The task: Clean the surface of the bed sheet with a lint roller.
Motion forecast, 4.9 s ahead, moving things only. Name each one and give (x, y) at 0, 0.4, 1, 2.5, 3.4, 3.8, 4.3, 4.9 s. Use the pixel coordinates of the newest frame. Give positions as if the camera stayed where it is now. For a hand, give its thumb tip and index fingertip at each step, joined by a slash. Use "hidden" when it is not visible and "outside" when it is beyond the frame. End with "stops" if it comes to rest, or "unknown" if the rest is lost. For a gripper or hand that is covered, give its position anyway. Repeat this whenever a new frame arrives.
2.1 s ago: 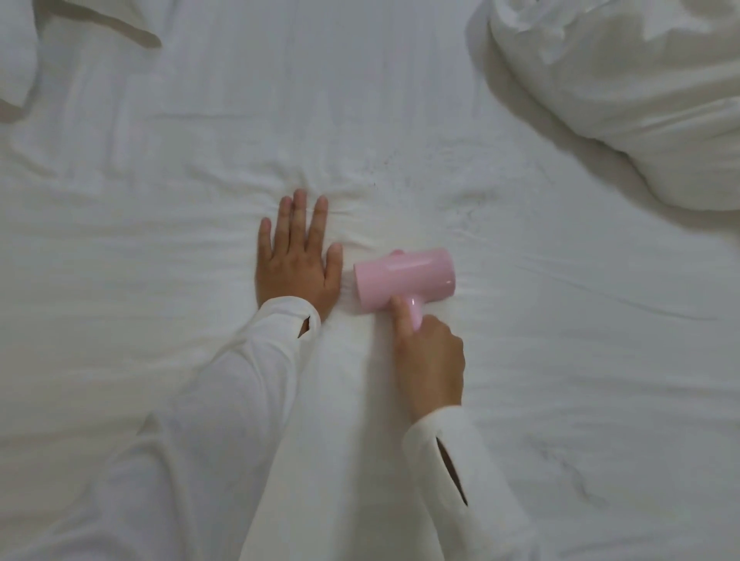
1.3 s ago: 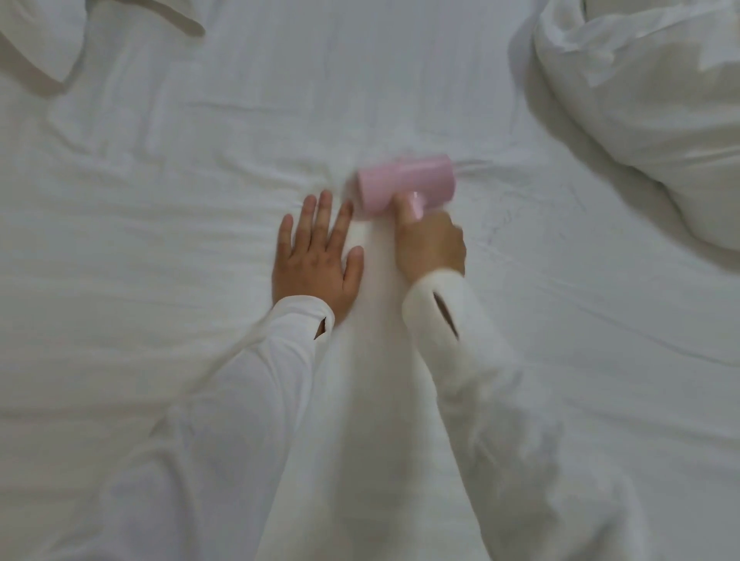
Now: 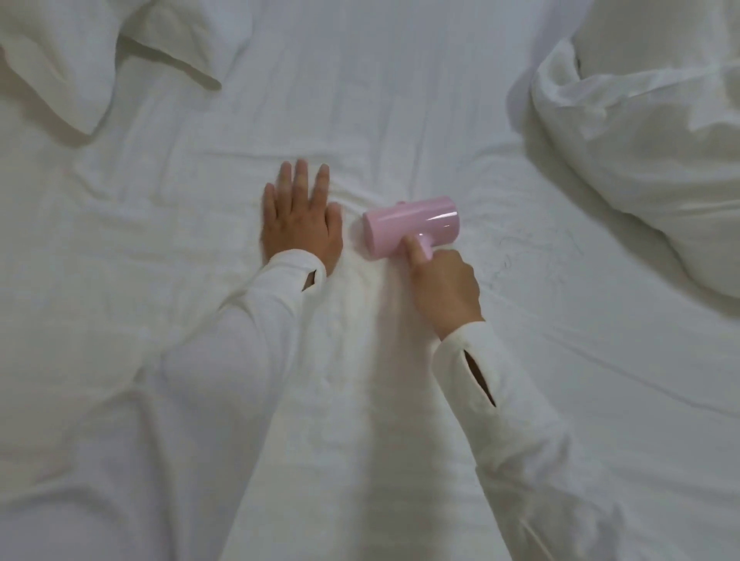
pink lint roller: (412, 227) (378, 90) (442, 266) (389, 294) (478, 325) (486, 354) (470, 278) (462, 270)
left hand: (330, 205)/(321, 167) (323, 188)/(313, 150) (309, 226)/(309, 190) (324, 331)/(318, 288) (416, 360)/(395, 309) (418, 362)/(397, 308) (417, 363)/(399, 311) (389, 275)/(374, 233)
right hand: (416, 235)/(414, 273) (378, 89)/(383, 113) (450, 277)/(445, 322) (399, 310)/(393, 329) (483, 335)/(470, 352) (489, 374)/(476, 394) (477, 287)/(467, 305) (467, 274)/(471, 311)

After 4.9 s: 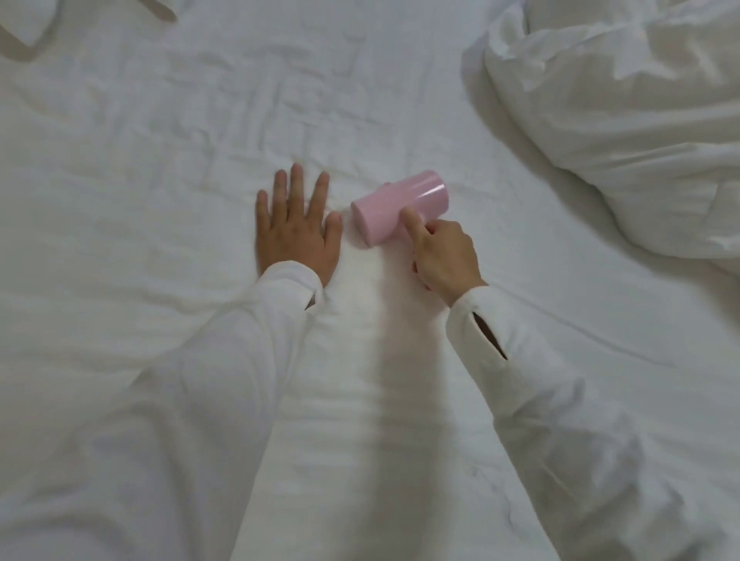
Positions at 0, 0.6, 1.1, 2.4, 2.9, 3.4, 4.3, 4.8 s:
pink lint roller: (400, 207) (419, 250) (382, 169) (468, 243) (433, 144) (508, 325) (496, 426) (386, 291)
left hand: (333, 214)/(320, 172) (339, 223)/(327, 175) (343, 227)/(326, 178) (388, 210)/(380, 163) (389, 215)/(380, 172) (390, 282)/(393, 243) (362, 402)/(336, 346) (368, 408)/(327, 350)
right hand: (404, 210)/(410, 252) (423, 253)/(424, 294) (384, 165)/(391, 195) (473, 258)/(471, 290) (437, 150)/(436, 173) (514, 344)/(514, 386) (505, 451)/(512, 498) (396, 302)/(396, 330)

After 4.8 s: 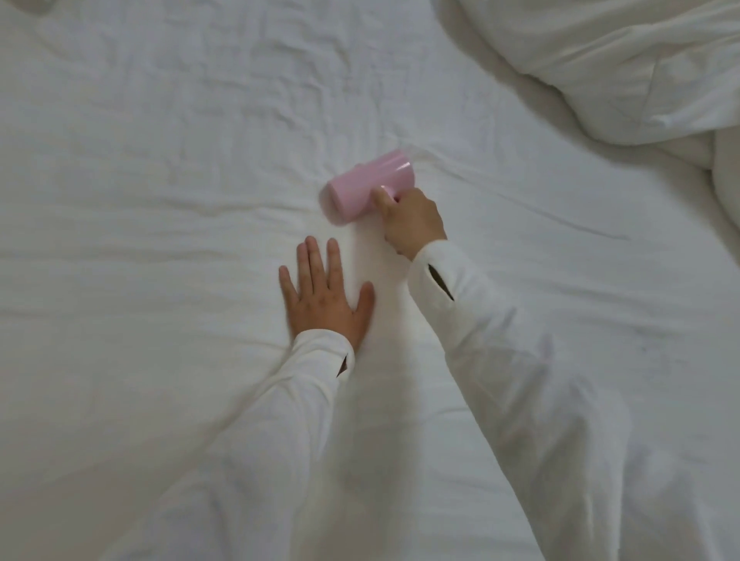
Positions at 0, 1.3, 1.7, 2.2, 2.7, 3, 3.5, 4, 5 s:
pink lint roller: (371, 185) (458, 63) (495, 135) (455, 56) (529, 169) (460, 132) (417, 64) (546, 176) (561, 215)
left hand: (364, 285)/(326, 242) (419, 130)/(405, 93) (419, 128)/(404, 90) (420, 128)/(403, 93) (416, 144)/(399, 102) (391, 141)/(379, 104) (397, 148)/(375, 111) (446, 132)/(428, 110) (480, 178)/(476, 139)
right hand: (380, 192)/(383, 221) (465, 71)/(474, 73) (499, 152)/(511, 161) (463, 69)/(471, 77) (539, 183)/(548, 193) (473, 143)/(482, 172) (429, 79)/(437, 105) (565, 187)/(561, 225) (577, 230)/(574, 258)

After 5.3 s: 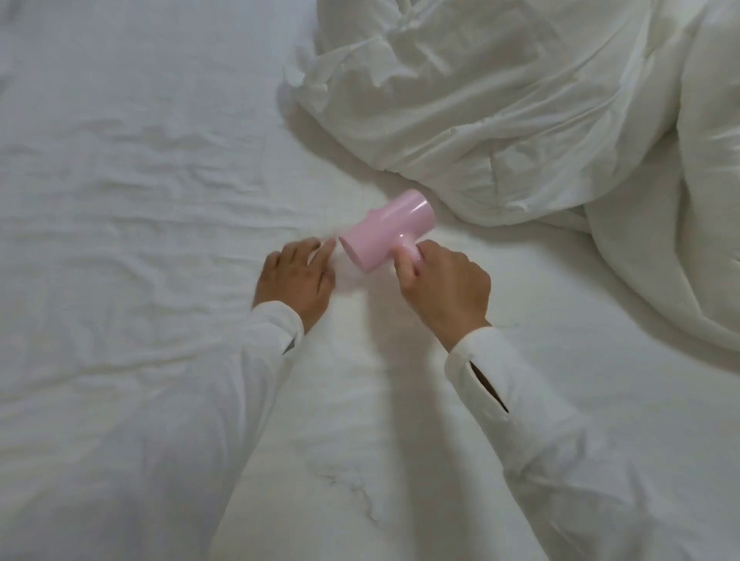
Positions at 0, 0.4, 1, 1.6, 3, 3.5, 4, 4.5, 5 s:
pink lint roller: (387, 231) (336, 182) (389, 237) (375, 120) (389, 192) (392, 208) (398, 220) (509, 323) (526, 377)
left hand: (331, 267)/(324, 233) (323, 259)/(290, 219) (335, 275)/(313, 233) (335, 274)/(311, 235) (338, 231)/(323, 197) (337, 232)/(321, 196) (338, 233)/(323, 198) (379, 311)/(377, 287) (443, 343)/(428, 298)
right hand: (409, 244)/(421, 271) (348, 186)/(365, 204) (405, 247)/(422, 270) (385, 124)/(406, 136) (398, 194)/(413, 215) (400, 215)/(416, 234) (405, 227)/(421, 244) (530, 338)/(537, 375) (544, 405)/(547, 364)

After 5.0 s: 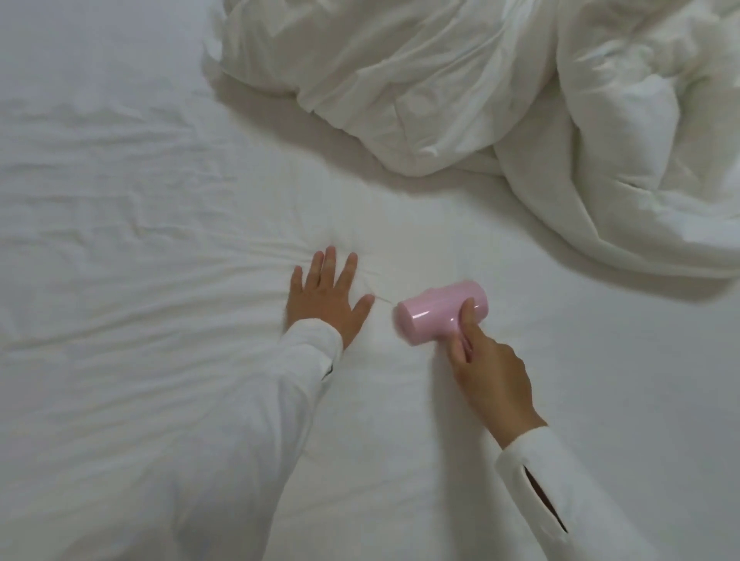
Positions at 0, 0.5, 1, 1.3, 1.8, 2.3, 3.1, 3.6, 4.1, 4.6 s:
pink lint roller: (442, 312) (439, 302) (438, 282) (477, 405) (460, 349) (422, 463) (230, 389) (315, 470) (232, 384) (312, 451)
left hand: (368, 291)/(352, 250) (388, 312)/(384, 260) (402, 349)/(387, 288) (405, 351)/(389, 289) (402, 352)/(388, 291) (333, 469)/(304, 378) (267, 557)/(153, 461) outside/(152, 462) outside/(158, 459) (244, 503)/(181, 382)
right hand: (456, 335)/(462, 298) (450, 323)/(463, 287) (446, 302)/(461, 270) (489, 436)/(497, 394) (473, 377)/(481, 339) (448, 496)/(468, 467) (241, 390)/(255, 417) (324, 488)/(337, 523) (240, 392)/(264, 434) (322, 476)/(332, 522)

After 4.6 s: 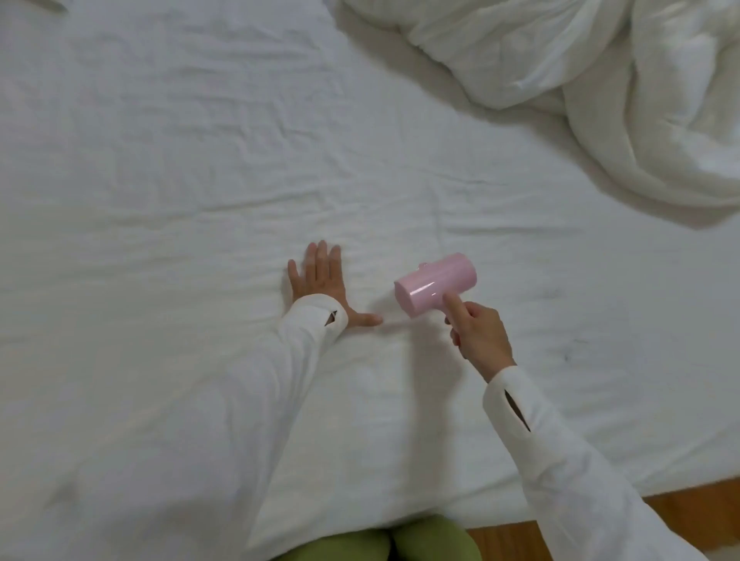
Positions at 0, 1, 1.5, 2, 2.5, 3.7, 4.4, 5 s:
pink lint roller: (436, 285) (465, 284) (447, 173) (508, 242) (414, 185) (489, 259) (509, 293) (459, 314)
left hand: (384, 320)/(332, 242) (403, 290)/(366, 199) (458, 280)/(407, 205) (462, 283)/(412, 207) (448, 264)/(374, 208) (449, 263)/(375, 207) (498, 380)/(439, 298) (511, 397)/(425, 344)
right hand: (446, 297)/(447, 330) (484, 288)/(475, 331) (473, 169)/(464, 189) (538, 239)/(525, 266) (440, 178)/(434, 201) (497, 270)/(511, 283) (522, 305)/(540, 319) (468, 324)/(476, 332)

